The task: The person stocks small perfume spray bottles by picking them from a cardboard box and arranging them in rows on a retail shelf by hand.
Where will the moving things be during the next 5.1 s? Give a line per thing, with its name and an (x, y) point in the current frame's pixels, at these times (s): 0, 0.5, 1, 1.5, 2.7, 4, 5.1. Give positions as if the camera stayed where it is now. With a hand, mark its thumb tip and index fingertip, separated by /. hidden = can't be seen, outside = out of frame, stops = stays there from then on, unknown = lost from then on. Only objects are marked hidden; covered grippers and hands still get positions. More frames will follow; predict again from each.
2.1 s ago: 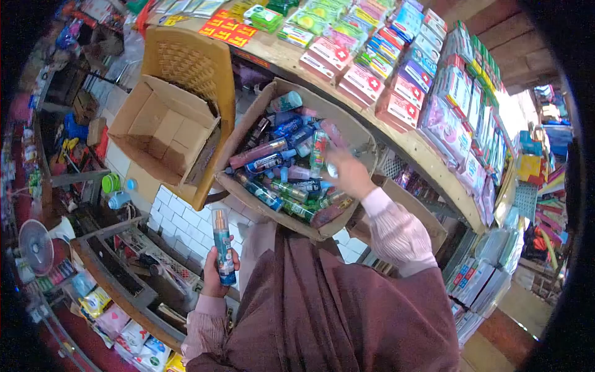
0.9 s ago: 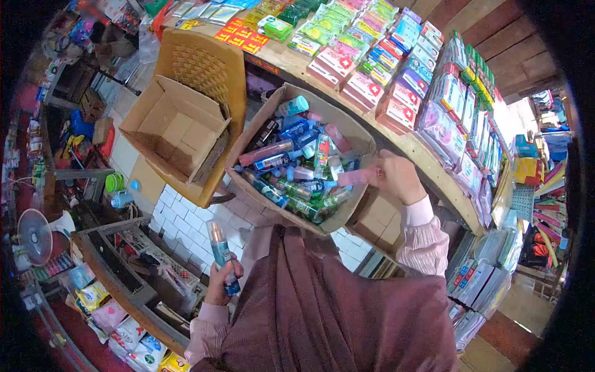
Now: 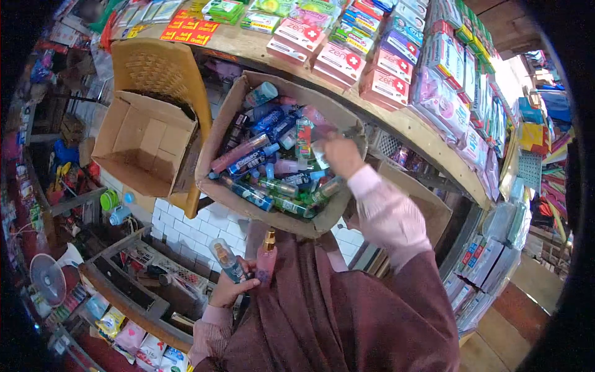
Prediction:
teal perfume spray bottle: (230, 264) (202, 276) (207, 321) (210, 340) (224, 319) outside outside
pink perfume bottle with gold nozzle: (266, 259) (231, 260) (249, 313) (254, 371) (281, 371) outside outside
clear plastic bottle cap: hidden (307, 141) (223, 331) outside (272, 350) outside outside
left hand: (258, 283)/(245, 271) (234, 286)/(216, 274) (251, 338)/(231, 323) (259, 357)/(236, 340) (290, 327)/(255, 313) outside outside
right hand: (326, 155)/(327, 149) (307, 144)/(309, 139) (245, 356)/(195, 286) outside/(237, 366) outside/(249, 294) outside unknown

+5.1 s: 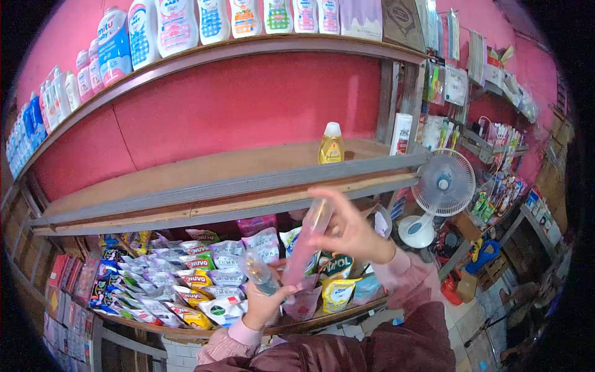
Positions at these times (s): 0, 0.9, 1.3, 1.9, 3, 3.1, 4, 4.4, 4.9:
teal perfume spray bottle: (264, 280) (163, 288) (157, 276) (160, 276) (191, 248) (200, 243) (231, 201) (242, 199) (237, 205)
pink perfume bottle with gold nozzle: (306, 244) (203, 157) (205, 161) (214, 158) (300, 145) stops
clear plastic bottle cap: (319, 214) (199, 142) (201, 147) (211, 142) (300, 131) stops
yellow bottle with white cap: (331, 147) (331, 147) (331, 147) (331, 147) (331, 147) (331, 147) (333, 147) (338, 148) (351, 148)
left hand: (296, 286)/(277, 280) (151, 288)/(169, 284) (147, 273)/(164, 271) (148, 272)/(165, 268) (179, 246)/(197, 233) (187, 243)/(204, 228) (219, 199)/(227, 185) (231, 197)/(239, 185) (227, 203)/(232, 192)
right hand: (313, 245)/(311, 193) (194, 162)/(191, 134) (194, 168)/(194, 139) (204, 158)/(207, 135) (297, 148)/(298, 128) (301, 147)/(300, 126) (331, 136)/(328, 124) (338, 138)/(330, 127) (354, 138)/(347, 128)

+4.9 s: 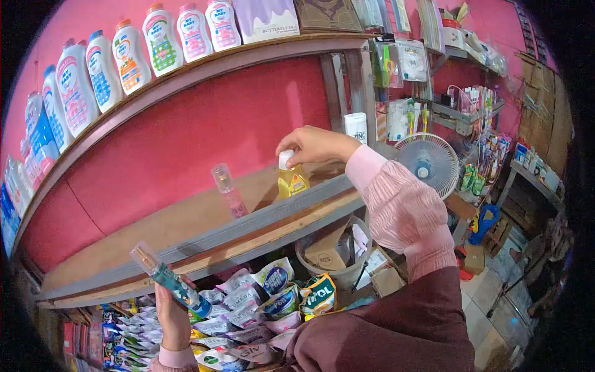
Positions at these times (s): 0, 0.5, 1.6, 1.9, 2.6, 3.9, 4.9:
teal perfume spray bottle: (172, 282) (175, 281) (153, 235) (165, 202) (216, 190) (230, 193) (228, 196)
pink perfume bottle with gold nozzle: (230, 192) (230, 192) (250, 183) (251, 182) (252, 186) (249, 185) (246, 190)
clear plastic bottle cap: (223, 178) (223, 178) (243, 165) (245, 164) (245, 172) (241, 166) (239, 172)
yellow bottle with white cap: (292, 179) (279, 183) stops
left hand: (158, 286)/(168, 266) (162, 285)/(173, 267) (143, 237)/(153, 223) (154, 203)/(165, 191) (214, 190)/(221, 179) (237, 204)/(238, 186) (259, 331)/(263, 325)
right hand: (291, 167)/(281, 156) (276, 172)/(268, 158) (247, 171)/(235, 157) (250, 170)/(236, 155) (217, 172)/(207, 154) (244, 181)/(230, 160) (399, 261)/(389, 248)

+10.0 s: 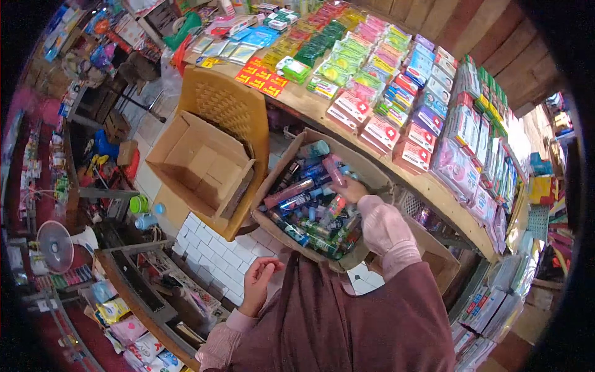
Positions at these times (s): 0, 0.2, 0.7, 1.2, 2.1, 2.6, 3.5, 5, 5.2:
pink perfume bottle with purple print: (335, 173) (335, 173) (314, 272) (281, 286) (219, 308) (191, 317) outside (116, 370) (115, 370)
tall pink perfume spray bottle: (289, 193) (289, 193) (289, 193) (289, 193) (285, 197) (219, 250) (93, 361) hidden hidden
left hand: (272, 265)/(277, 260) (282, 259)/(287, 255) (308, 285)/(318, 251) (299, 299)/(294, 282) (202, 306)/(221, 293) (192, 310)/(189, 295) outside/(112, 365) outside/(118, 371) outside/(118, 371)
right hand: (331, 189)/(339, 183) (333, 188)/(344, 179) (313, 283)/(314, 267) (270, 308)/(279, 292) (298, 197)/(299, 188) (238, 255)/(229, 237) (84, 357)/(77, 355) unknown

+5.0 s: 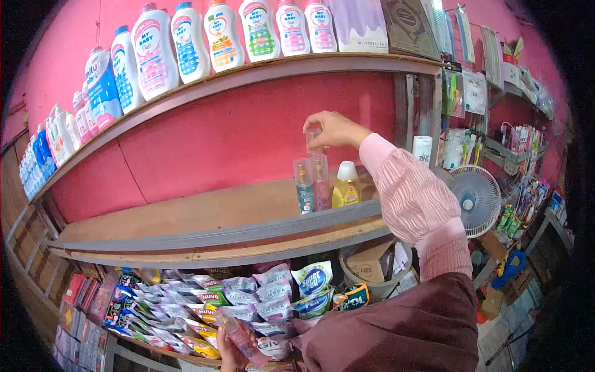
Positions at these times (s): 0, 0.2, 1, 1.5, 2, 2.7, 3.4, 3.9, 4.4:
pink perfume bottle with purple print: (242, 339) (243, 335) (241, 329) (232, 190) (290, 165) (298, 171) (299, 168) stops
left hand: (215, 325)/(241, 329) (219, 321)/(242, 325) (217, 315)/(241, 320) (205, 177)/(222, 168) (281, 153)/(288, 155) (288, 164)/(300, 169) (295, 178)/(300, 166) (299, 197)/(298, 168) (276, 176)/(259, 128)
right hand: (312, 145)/(308, 135) (308, 148)/(308, 139) (304, 150)/(310, 146) (298, 136)/(299, 124) (320, 163)/(312, 144) (319, 170)/(307, 161) (334, 151)/(321, 134) (329, 158)/(316, 145) (357, 161)/(342, 139)

